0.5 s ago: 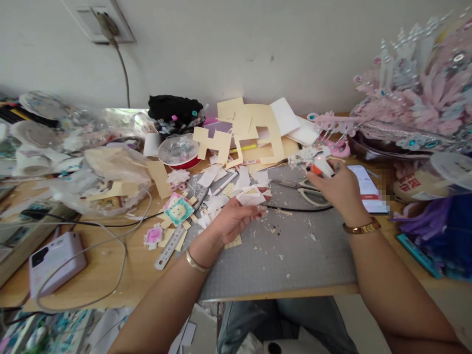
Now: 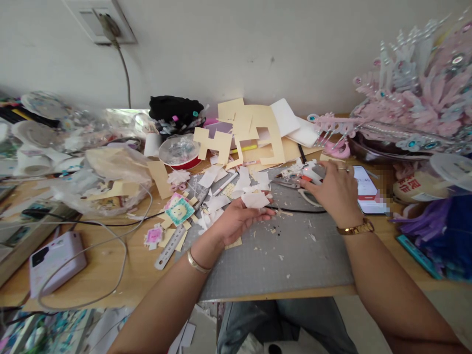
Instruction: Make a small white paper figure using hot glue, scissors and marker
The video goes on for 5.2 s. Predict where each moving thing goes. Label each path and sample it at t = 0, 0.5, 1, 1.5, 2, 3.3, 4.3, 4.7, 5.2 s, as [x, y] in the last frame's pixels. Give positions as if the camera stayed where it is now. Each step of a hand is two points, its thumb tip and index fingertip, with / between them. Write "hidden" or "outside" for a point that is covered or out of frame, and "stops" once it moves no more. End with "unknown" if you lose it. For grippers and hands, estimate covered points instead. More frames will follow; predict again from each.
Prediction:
folded white paper piece: [255, 200] [262, 206] [262, 207] [262, 207] [263, 209] [272, 209] stops
left hand: [268, 210]/[271, 200] [272, 220]/[277, 205] [266, 211]/[273, 204] [263, 208]/[271, 201] [261, 203]/[275, 201] [276, 221]/[275, 213] [275, 219]/[275, 212] [276, 220]/[275, 213] [275, 217]/[273, 210]
right hand: [297, 178]/[313, 167] [275, 196]/[276, 198] [275, 197]/[278, 200] [276, 197]/[279, 194] [272, 204]/[269, 197] [271, 204]/[270, 199] [279, 195]/[273, 197] [276, 202]/[277, 202] [279, 197]/[277, 196]

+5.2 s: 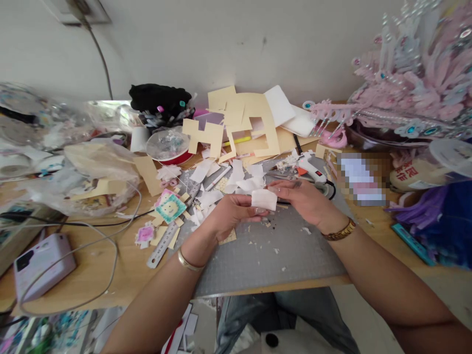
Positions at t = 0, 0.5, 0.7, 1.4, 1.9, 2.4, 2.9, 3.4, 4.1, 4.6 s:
folded white paper piece: [264, 200] [264, 200] [262, 198] [261, 202] [261, 198] [260, 213] [239, 193] [239, 191] [232, 189] [241, 194]
white-handled scissors: [291, 178] [291, 178] [291, 178] [291, 178] [291, 178] [291, 178] [298, 181] [283, 185] [255, 193] [258, 207]
left hand: [269, 211]/[267, 204] [268, 212]/[267, 205] [268, 209]/[266, 202] [255, 203]/[266, 197] [252, 202]/[261, 191] [275, 236]/[275, 219] [261, 204]/[258, 192] [258, 205]/[258, 192] [254, 201]/[251, 184] [262, 207]/[260, 191]
right hand: [272, 191]/[271, 189] [275, 186]/[270, 188] [270, 193]/[267, 189] [263, 207]/[262, 209] [266, 200]/[264, 200] [268, 208]/[262, 202] [307, 183]/[307, 180] unknown

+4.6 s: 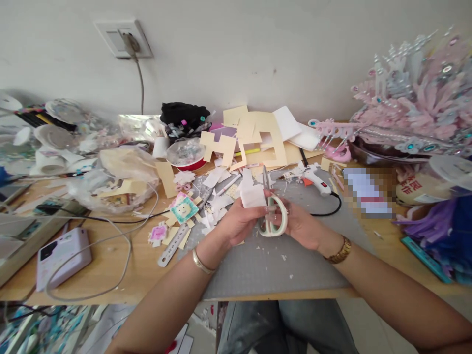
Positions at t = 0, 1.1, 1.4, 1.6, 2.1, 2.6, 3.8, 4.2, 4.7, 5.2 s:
white-handled scissors: [270, 206] [284, 202] [287, 205] [286, 205] [286, 203] stops
left hand: [273, 208]/[269, 195] [257, 196]/[257, 193] [263, 200]/[263, 197] [263, 202]/[263, 198] [261, 203]/[263, 194] [260, 202]/[262, 196] [265, 200]/[263, 200] [264, 201]/[260, 205] [265, 201]/[261, 204] [265, 203]/[257, 210]
right hand: [267, 220]/[266, 205] [289, 207]/[281, 195] [297, 203]/[282, 198] [298, 203]/[281, 199] [301, 200]/[282, 194] [301, 198]/[283, 191] [293, 198]/[286, 192] [291, 200]/[284, 193] [291, 200]/[284, 194] [288, 204]/[283, 195]

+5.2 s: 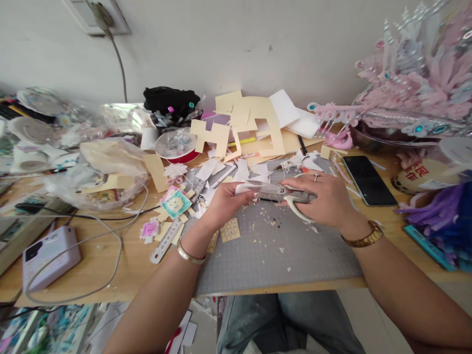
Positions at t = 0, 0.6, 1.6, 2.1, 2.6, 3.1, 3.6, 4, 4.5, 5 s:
folded white paper piece: [247, 188] [248, 189] [249, 192] [248, 192] [249, 194] [250, 195] [249, 196] [235, 180] [238, 186] [258, 197]
white-handled scissors: [280, 192] [279, 192] [278, 195] [278, 195] [277, 195] [279, 197] [303, 167] [300, 189] [271, 184] [264, 180]
left hand: [261, 194]/[253, 202] [262, 196]/[256, 202] [263, 199]/[258, 204] [264, 199]/[259, 204] [264, 201]/[261, 206] [265, 201]/[263, 204] [263, 193]/[266, 188] [254, 181]/[253, 175] [233, 169]/[245, 170] [254, 179]/[270, 198]
right hand: [285, 195]/[280, 185] [284, 195]/[279, 187] [283, 197]/[278, 189] [279, 201]/[276, 187] [280, 200]/[276, 188] [283, 198]/[277, 189] [296, 177]/[298, 160] [293, 190]/[297, 180] [278, 191]/[272, 182] [274, 183]/[268, 183]

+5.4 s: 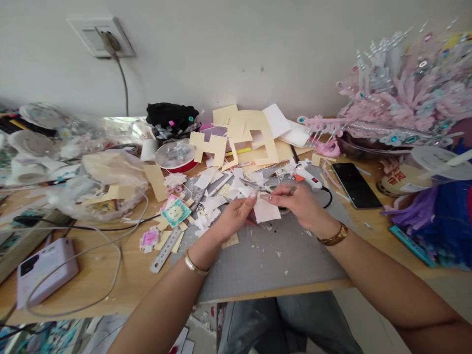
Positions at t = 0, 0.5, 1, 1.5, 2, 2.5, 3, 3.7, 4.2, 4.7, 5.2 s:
folded white paper piece: [266, 209] [260, 192] [259, 210] [256, 207] [257, 210] [258, 210] [259, 213] [259, 213] [272, 245] [269, 244] [263, 237]
left hand: [260, 193]/[265, 214] [255, 189]/[253, 205] [271, 232]/[273, 202] [267, 224]/[267, 206] [268, 226]/[269, 207] [268, 225]/[267, 209] [270, 226]/[270, 209] [280, 234]/[267, 214] [284, 288]/[277, 251] [274, 292]/[275, 250] [268, 275]/[271, 244]
right hand: [263, 198]/[270, 202] [268, 193]/[265, 188] [268, 205]/[266, 202] [266, 203]/[266, 204] [264, 206]/[266, 210] [262, 209]/[260, 214] [262, 211]/[263, 217] [279, 210]/[272, 211] [274, 189]/[268, 181] [257, 197]/[254, 187] [226, 167]/[221, 165]

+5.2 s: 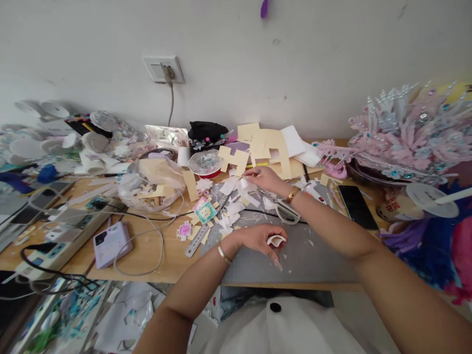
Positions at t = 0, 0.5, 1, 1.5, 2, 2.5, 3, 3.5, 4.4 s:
folded white paper piece: [276, 241] [277, 237] [266, 242] [250, 235] [251, 222] [263, 232] [262, 224] [264, 221] [268, 228]
thin white paper scrap: hidden hidden [234, 183] [244, 179] [275, 190] [271, 206] [274, 205] [278, 201] [279, 204]
left hand: [279, 267]/[280, 247] [285, 261]/[282, 243] [288, 261]/[273, 243] [270, 237]/[259, 232] [267, 223]/[258, 222] [281, 238]/[271, 231] [276, 228]/[267, 221] [279, 226]/[268, 223] [262, 206]/[278, 230]
right hand: [248, 180]/[244, 178] [260, 182]/[255, 182] [236, 184]/[234, 178] [249, 172]/[247, 176] [282, 193]/[284, 195] [279, 206]/[278, 208] [281, 209]/[276, 192] [286, 202]/[281, 201] [283, 207]/[280, 203]

